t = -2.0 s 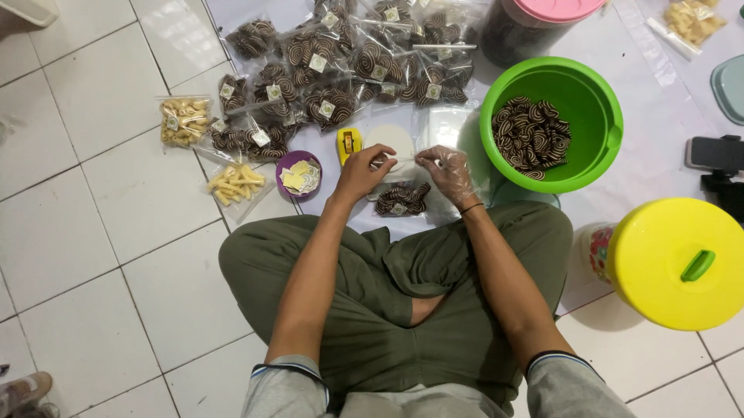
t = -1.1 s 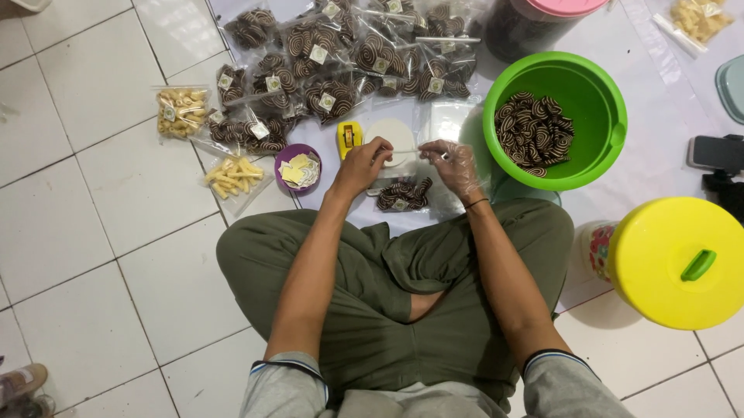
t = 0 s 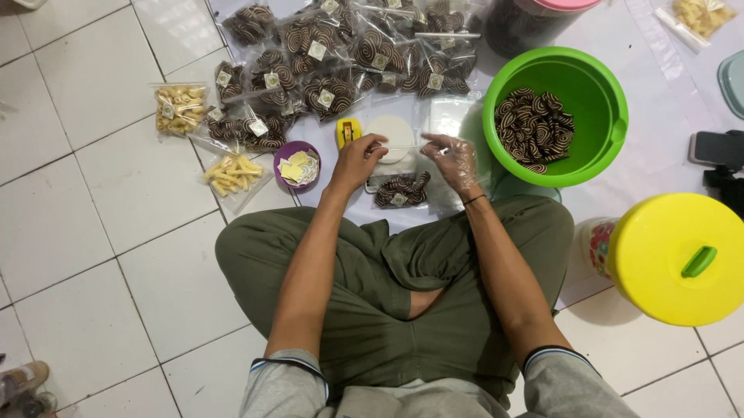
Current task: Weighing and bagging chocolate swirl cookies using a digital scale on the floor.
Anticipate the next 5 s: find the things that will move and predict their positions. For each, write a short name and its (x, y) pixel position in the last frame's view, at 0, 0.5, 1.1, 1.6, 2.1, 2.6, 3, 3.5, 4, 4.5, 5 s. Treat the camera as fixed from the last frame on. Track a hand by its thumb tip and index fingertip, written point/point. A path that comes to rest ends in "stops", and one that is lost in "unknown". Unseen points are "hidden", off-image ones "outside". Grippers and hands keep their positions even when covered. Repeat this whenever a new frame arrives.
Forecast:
left hand: (386, 149)/(386, 141) (383, 152)/(387, 148) (385, 151)/(389, 149) (389, 155)/(391, 149) (387, 156)/(388, 149) (386, 152)/(390, 149) (385, 155)/(389, 151) (395, 155)/(393, 155) (390, 160)/(382, 162) (345, 146)/(342, 151) (347, 146)/(345, 148)
right hand: (420, 149)/(421, 134) (424, 147)/(419, 144) (425, 148)/(424, 142) (417, 148)/(413, 146) (417, 151)/(416, 138) (420, 149)/(416, 145) (421, 150)/(416, 146) (413, 156)/(413, 145) (410, 155)/(413, 152) (421, 151)/(421, 151) (419, 150)/(420, 150)

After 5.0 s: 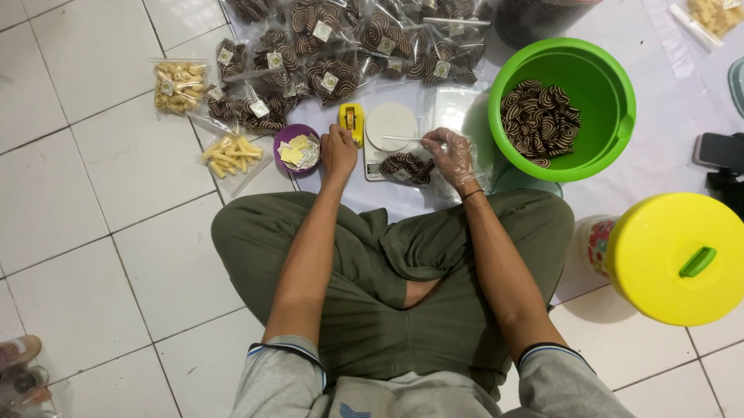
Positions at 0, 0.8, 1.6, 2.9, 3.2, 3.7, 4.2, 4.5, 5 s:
left hand: (348, 133)/(345, 135) (352, 144)/(350, 146) (353, 153)/(351, 155) (347, 144)/(350, 152) (349, 145)/(350, 152) (353, 145)/(356, 151) (354, 147)/(355, 151) (350, 145)/(351, 152) (348, 148)/(351, 156)

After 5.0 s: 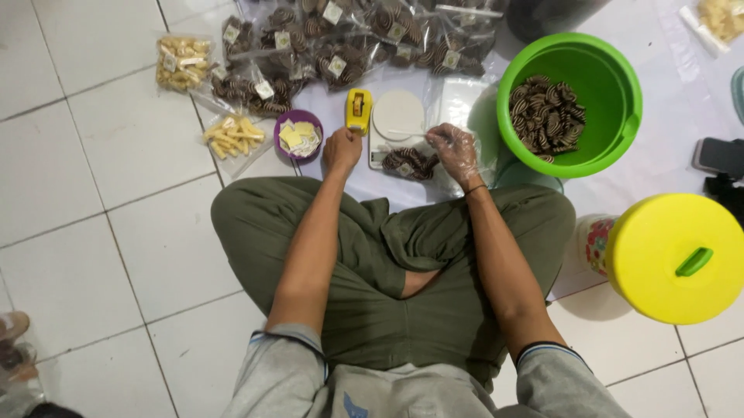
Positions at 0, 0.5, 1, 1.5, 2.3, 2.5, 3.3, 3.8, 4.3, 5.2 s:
clear bag filled with swirl cookies: (409, 159) (416, 163) (416, 161) (415, 160) (417, 159) (417, 159) (418, 156) (418, 151) (416, 156) (401, 125)
left hand: (353, 136)/(354, 144) (409, 143)/(427, 134) (409, 142)/(422, 131) (420, 140)/(421, 133) (425, 138)/(409, 122) (424, 136)/(409, 126) (421, 134)/(416, 133) (423, 138)/(418, 137) (424, 139)/(417, 136) (384, 97)/(357, 72)
right hand: (428, 136)/(427, 135) (427, 136)/(429, 134) (427, 135)/(425, 133) (427, 136)/(425, 133) (427, 136)/(426, 136) (426, 136)/(425, 135) (425, 136)/(425, 136) (429, 134)/(427, 133) (434, 127)/(437, 119) (408, 131)/(415, 111)

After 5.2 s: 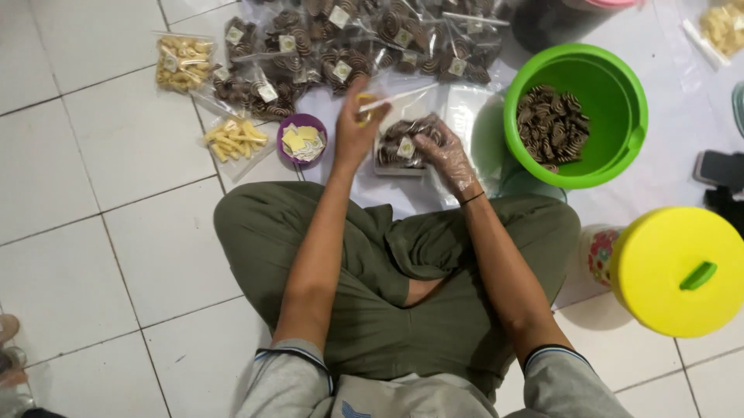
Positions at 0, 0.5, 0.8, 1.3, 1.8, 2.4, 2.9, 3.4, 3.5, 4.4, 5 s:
clear bag filled with swirl cookies: (407, 134) (323, 85) (273, 74) (277, 79) stops
left hand: (391, 106)/(364, 81) (181, 84)/(183, 77) (193, 73)/(200, 64) (322, 111)/(308, 90) (415, 146)/(423, 137) (449, 170)/(454, 166) (453, 174)/(461, 165) (459, 171)/(460, 170) (459, 173)/(462, 171) (418, 99)/(421, 101) (407, 116)/(413, 112)
right hand: (414, 140)/(421, 120) (323, 88)/(339, 85) (279, 77)/(303, 64) (346, 93)/(353, 78) (468, 169)/(465, 148) (470, 169)/(465, 165) (475, 165)/(469, 160) (469, 163)/(467, 160) (470, 162)/(467, 160) (535, 139)/(470, 116) (487, 126)/(482, 123)

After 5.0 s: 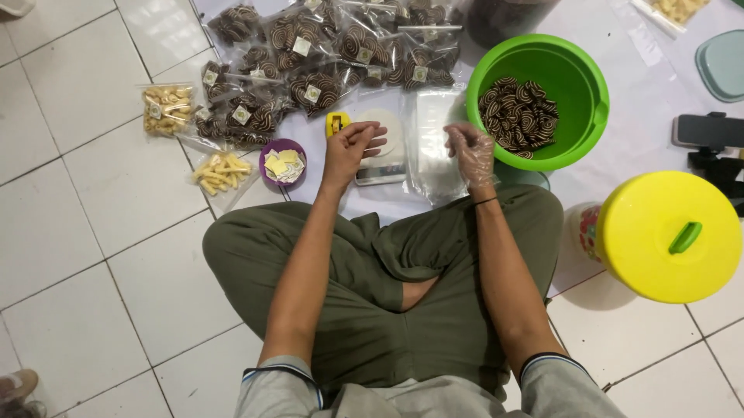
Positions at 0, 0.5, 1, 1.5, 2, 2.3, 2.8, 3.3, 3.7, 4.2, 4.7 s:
clear plastic bag: (428, 142) (426, 144) (414, 163) (420, 169) (416, 175) (410, 163) (432, 179) (430, 164) (439, 166) (449, 149) (449, 143)
left hand: (370, 129)/(376, 124) (371, 125)/(349, 109) (397, 143)/(399, 140) (403, 159)/(404, 155) (416, 165)/(406, 164) (384, 140)/(378, 145) (425, 166)/(427, 163) (401, 164)/(418, 139) (424, 142)/(425, 142) (439, 119)/(441, 115) (444, 110)/(443, 108)
right hand: (450, 127)/(446, 125) (455, 124)/(455, 124) (426, 145)/(428, 145) (427, 133)/(441, 119) (412, 145)/(419, 147) (431, 137)/(439, 145) (416, 155)/(426, 146) (455, 153)/(447, 138) (476, 130)/(478, 115) (486, 143)/(499, 114) (488, 138)/(499, 118)

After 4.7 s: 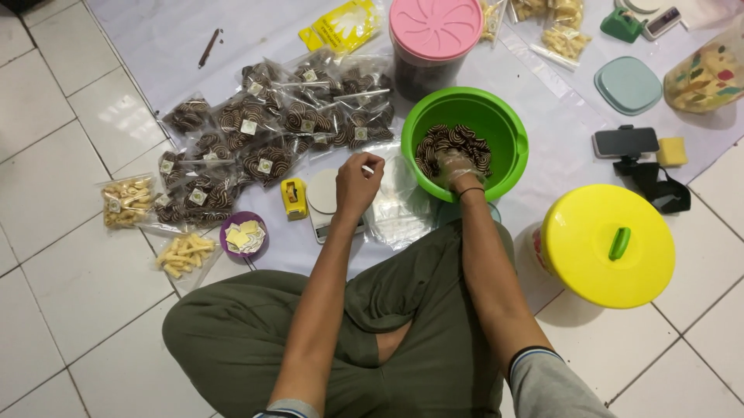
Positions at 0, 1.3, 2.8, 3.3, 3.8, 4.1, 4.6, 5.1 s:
clear plastic bag: (393, 195) (400, 189) (408, 187) (406, 187) (402, 185) (405, 187) (401, 183) (400, 182)
handful of chocolate swirl cookies: hidden hidden hidden hidden (460, 148) (420, 159) (395, 185) (396, 184)
left hand: (383, 167)/(382, 165) (389, 169)/(393, 153) (396, 178)/(402, 154) (393, 178)/(402, 156) (388, 174)/(397, 150) (395, 174)/(402, 149) (387, 175)/(394, 148) (385, 174)/(388, 149)
right hand: (433, 183)/(440, 163) (446, 165)/(445, 157) (437, 184)/(439, 160) (431, 186)/(433, 177) (447, 158)/(451, 145) (408, 173)/(412, 158) (442, 148)/(435, 134) (428, 180)/(424, 146)

